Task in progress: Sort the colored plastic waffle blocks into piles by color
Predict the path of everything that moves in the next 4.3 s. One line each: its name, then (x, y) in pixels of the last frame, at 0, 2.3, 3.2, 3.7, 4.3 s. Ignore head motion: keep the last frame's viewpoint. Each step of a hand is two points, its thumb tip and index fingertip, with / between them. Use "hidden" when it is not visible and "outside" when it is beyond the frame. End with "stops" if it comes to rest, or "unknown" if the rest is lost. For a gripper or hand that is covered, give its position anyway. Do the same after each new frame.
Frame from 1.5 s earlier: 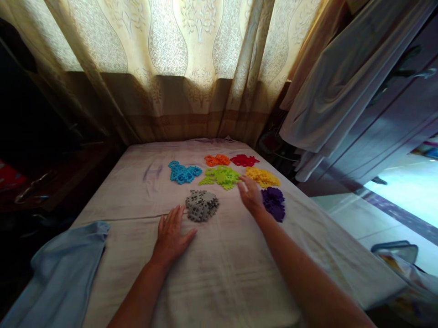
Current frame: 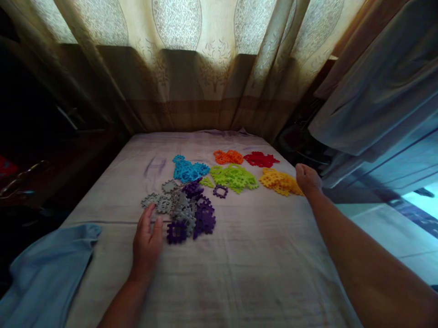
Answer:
bunch of purple waffle blocks: (198, 214) (198, 214) (200, 228) hidden hidden
bunch of gray waffle blocks: (171, 205) (168, 210) (153, 199) (153, 199) hidden
bunch of yellow waffle blocks: (281, 182) (217, 211) (226, 213) (222, 228) (222, 228)
bunch of orange waffle blocks: (229, 157) hidden (178, 184) hidden hidden
heap of mixed waffle blocks: hidden (187, 199) (196, 195) (181, 184) (187, 178)
left hand: (159, 218)/(154, 205) (176, 223)/(162, 205) (195, 216)/(178, 188) (176, 186)/(165, 172) (184, 173)/(177, 169)

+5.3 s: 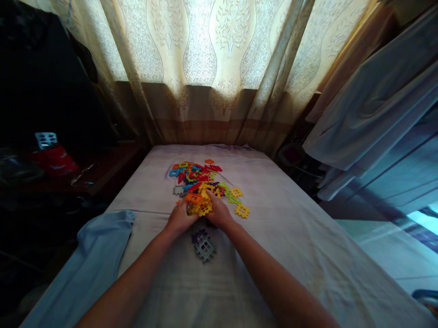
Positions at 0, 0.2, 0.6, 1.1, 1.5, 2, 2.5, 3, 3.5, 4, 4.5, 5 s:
yellow square waffle block: hidden hidden hidden hidden (234, 210) (234, 210) (233, 210) (236, 209) (252, 206) (256, 204) stops
yellow window waffle block: hidden hidden hidden hidden (214, 204) (214, 204) (214, 204) (214, 204) (214, 204) (214, 204) (216, 203) (230, 196)
bunch of yellow waffle blocks: (202, 202) (202, 183) (203, 188) hidden hidden hidden hidden hidden hidden hidden hidden hidden
left hand: (198, 214)/(194, 199) (196, 203)/(191, 183) (194, 257)/(195, 216) (206, 209)/(203, 197) (187, 185)/(182, 179) (196, 233)/(187, 206) (217, 237)/(218, 216) (194, 218)/(195, 211) (170, 207)/(171, 201) stops
right hand: (204, 212)/(204, 190) (202, 192)/(206, 168) (230, 198)/(236, 189) (218, 182)/(217, 176) (240, 199)/(239, 194) (240, 207)/(236, 200) (236, 217)/(235, 208) (235, 217)/(236, 207) (249, 208)/(252, 204) (255, 208)/(255, 204) (216, 210)/(216, 201) (230, 200)/(231, 192)

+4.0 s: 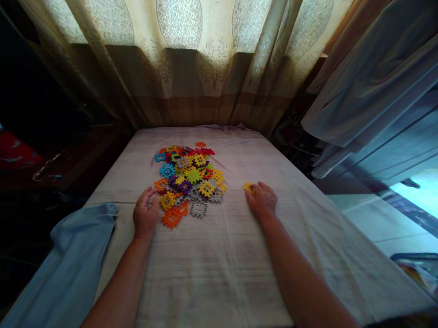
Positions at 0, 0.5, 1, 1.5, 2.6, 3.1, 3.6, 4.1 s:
yellow window waffle block: (207, 189) (206, 189) (222, 181) (250, 185) (250, 176) (250, 176) hidden hidden
yellow waffle block: hidden hidden hidden (222, 188) (221, 187) (221, 192) (253, 173) (250, 175)
right hand: (248, 191)/(249, 187) (207, 197)/(207, 187) (222, 185)/(223, 176) (251, 187)/(252, 181) (222, 189)/(222, 188) (224, 186)/(225, 188) (254, 176)/(257, 175) (255, 178)/(257, 174)

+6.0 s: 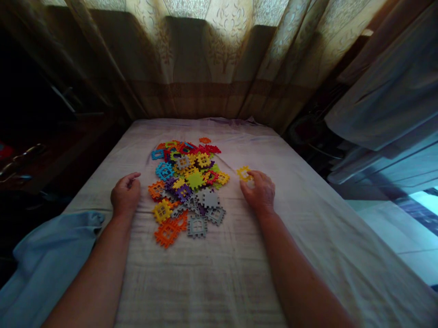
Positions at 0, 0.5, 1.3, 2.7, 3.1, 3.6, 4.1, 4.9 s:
yellow frame waffle block: (244, 173) (261, 178) (262, 180) hidden hidden hidden hidden hidden
yellow waffle block: (222, 179) (222, 179) (224, 184) (262, 179) hidden hidden hidden hidden
yellow triangle waffle block: hidden hidden hidden hidden hidden (207, 189) (208, 187) (256, 179)
right hand: (243, 181)/(246, 174) (262, 180)/(265, 176) (227, 189)/(228, 188) (187, 192)/(190, 175) (195, 208)/(195, 204) (215, 190)/(215, 185) (217, 188)/(216, 189) (262, 177)/(262, 177)

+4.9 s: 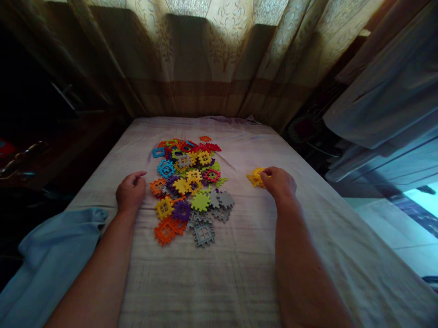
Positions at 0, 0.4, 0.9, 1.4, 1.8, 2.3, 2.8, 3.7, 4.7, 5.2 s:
yellow triangle waffle block: (256, 176) (248, 177) (247, 177) (247, 177) (247, 177) (247, 177) (247, 177) (247, 177) (247, 177) hidden
yellow open waffle block: (194, 182) (194, 182) (194, 182) (192, 185) (193, 185) (196, 176) (257, 170) (257, 174) hidden hidden
solid yellow waffle block: (181, 186) (181, 186) (181, 186) (181, 186) (181, 186) (181, 186) (181, 186) (181, 186) (187, 181) (253, 166)
right hand: (262, 174)/(261, 175) (254, 174)/(253, 174) (218, 177)/(217, 176) (189, 198)/(188, 188) (191, 196)/(191, 190) (205, 179)/(203, 179) (262, 169)/(263, 167) (189, 192)/(186, 180) (196, 181)/(196, 185) (259, 168)/(255, 163)

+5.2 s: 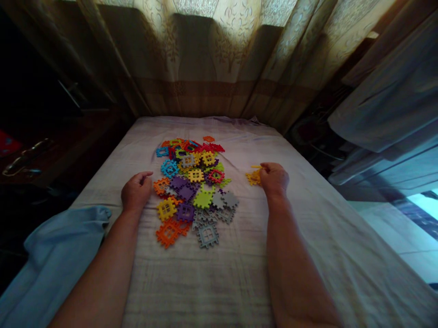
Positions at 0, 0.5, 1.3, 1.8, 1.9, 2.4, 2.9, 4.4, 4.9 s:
yellow window waffle block: (196, 175) (196, 175) (194, 178) (216, 168) (232, 161) (263, 173) (260, 172) hidden hidden
right hand: (263, 170)/(259, 165) (254, 171)/(249, 166) (199, 186)/(196, 181) (215, 174)/(217, 168) (232, 168)/(236, 163) (261, 170)/(266, 169) (212, 166)/(216, 156) (180, 171)/(184, 162) (230, 201)/(224, 195)

